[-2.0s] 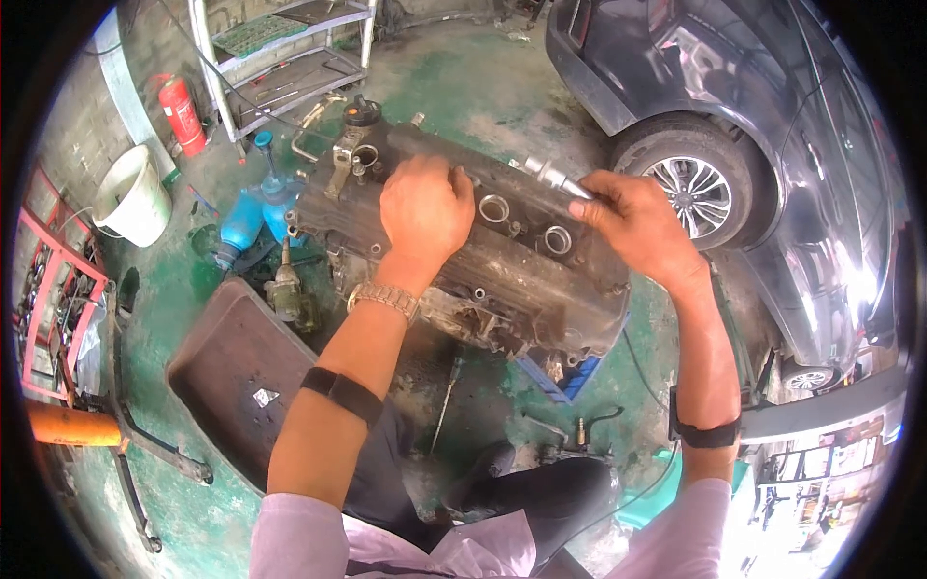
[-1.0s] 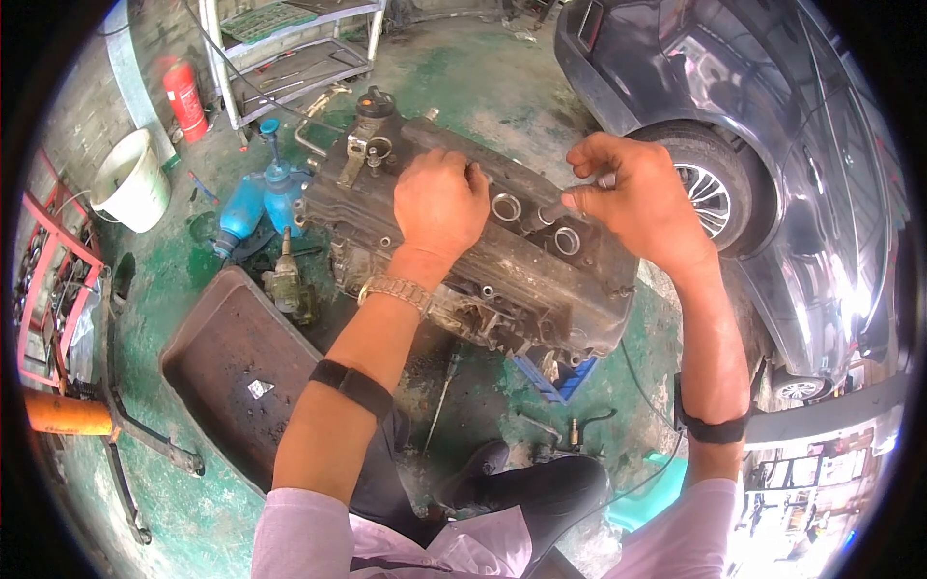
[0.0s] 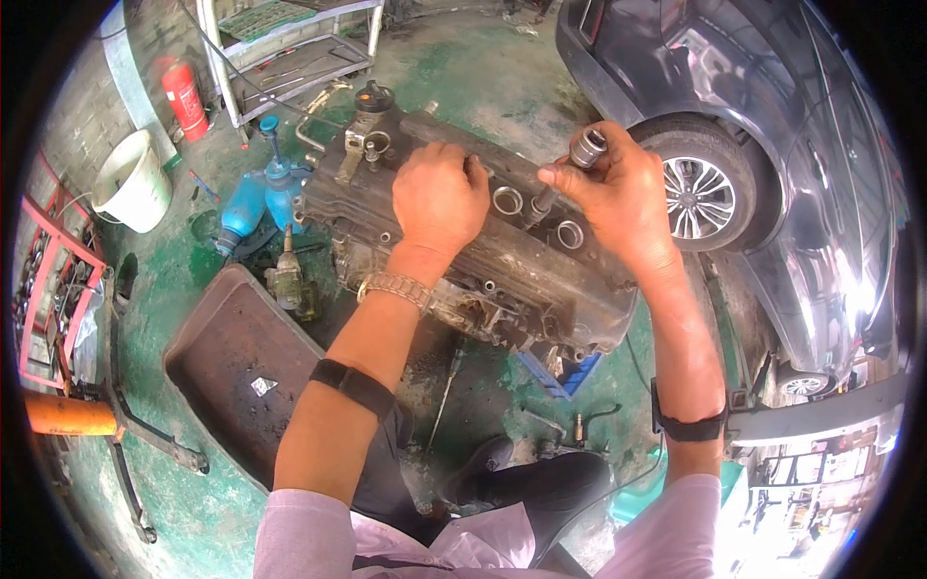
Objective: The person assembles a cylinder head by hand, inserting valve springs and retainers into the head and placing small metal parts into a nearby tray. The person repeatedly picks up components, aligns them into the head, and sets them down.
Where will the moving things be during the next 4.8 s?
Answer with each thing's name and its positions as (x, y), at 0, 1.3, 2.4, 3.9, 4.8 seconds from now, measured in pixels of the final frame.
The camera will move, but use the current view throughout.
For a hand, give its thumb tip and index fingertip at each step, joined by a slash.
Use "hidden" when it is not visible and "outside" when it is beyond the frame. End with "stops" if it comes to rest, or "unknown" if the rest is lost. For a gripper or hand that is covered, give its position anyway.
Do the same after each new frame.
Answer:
metal socket wrench extension: (566, 172) (567, 176) (570, 176) (653, 214) (649, 223)
right hand: (549, 171)/(576, 153) (540, 194)/(546, 180) (556, 165)/(576, 142) (658, 183)/(665, 175) (640, 206)/(667, 188)

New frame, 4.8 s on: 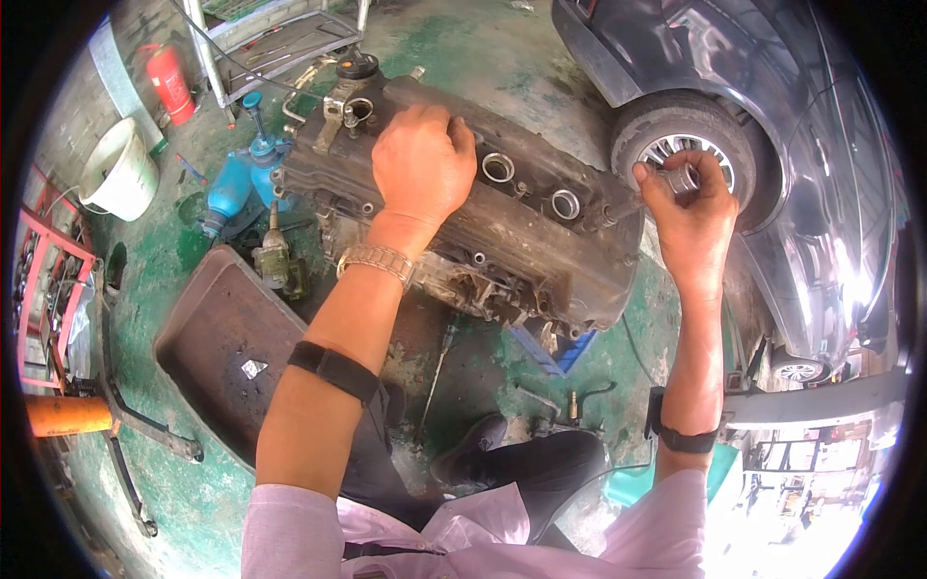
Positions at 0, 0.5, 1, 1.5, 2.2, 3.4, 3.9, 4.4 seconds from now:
right hand: (641, 176)/(669, 159) (638, 180)/(658, 136) (642, 184)/(650, 146) (648, 189)/(654, 143) (643, 190)/(651, 145) (645, 177)/(657, 137) (643, 176)/(662, 162) (638, 165)/(659, 160)

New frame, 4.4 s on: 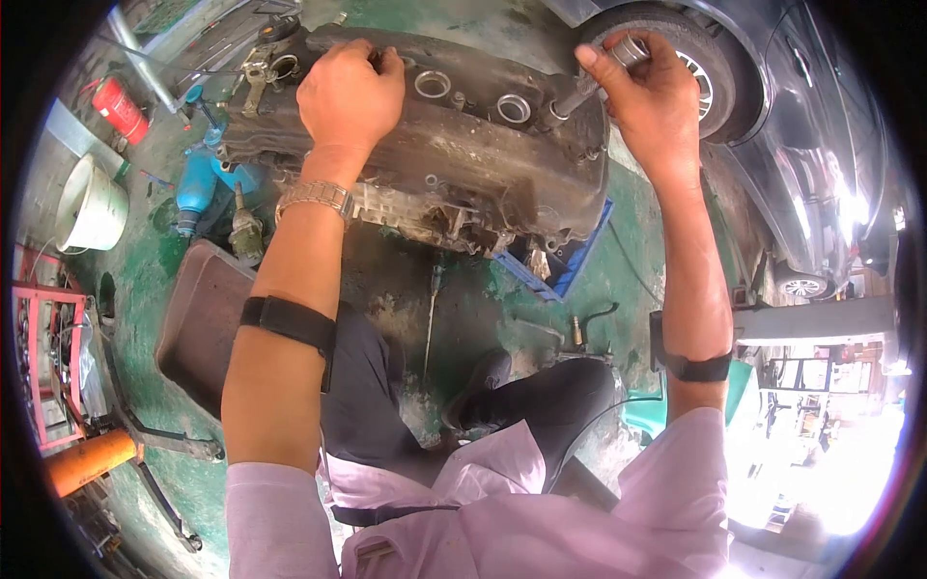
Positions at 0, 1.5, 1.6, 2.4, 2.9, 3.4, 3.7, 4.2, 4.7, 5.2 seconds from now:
metal socket wrench extension: (592, 81) (636, 70) (643, 66) (420, 24) (392, 25) (371, 17) (370, 19) (368, 44) (371, 57) (374, 70)
left hand: (392, 53)/(371, 65) (369, 47)/(364, 53) (365, 45)/(361, 50) (359, 76)/(359, 70) (388, 85)/(367, 76) (385, 79)/(362, 75) (395, 83)/(368, 73) (381, 75)/(352, 82) (383, 53)/(347, 63) (384, 53)/(370, 59)
right hand: (585, 56)/(609, 50) (612, 41)/(609, 43) (620, 35)/(614, 37) (413, 5)/(416, 11) (360, 18)/(404, 11) outside outside outside unknown

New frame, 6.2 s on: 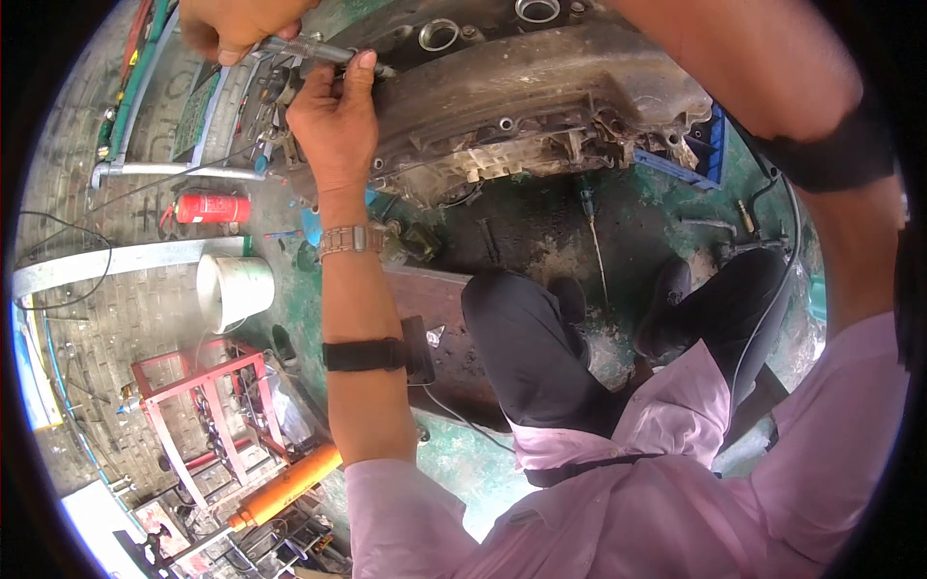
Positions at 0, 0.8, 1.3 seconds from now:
right hand: (245, 31)/(262, 4) (251, 58)/(261, 31) (251, 45)/(257, 34)

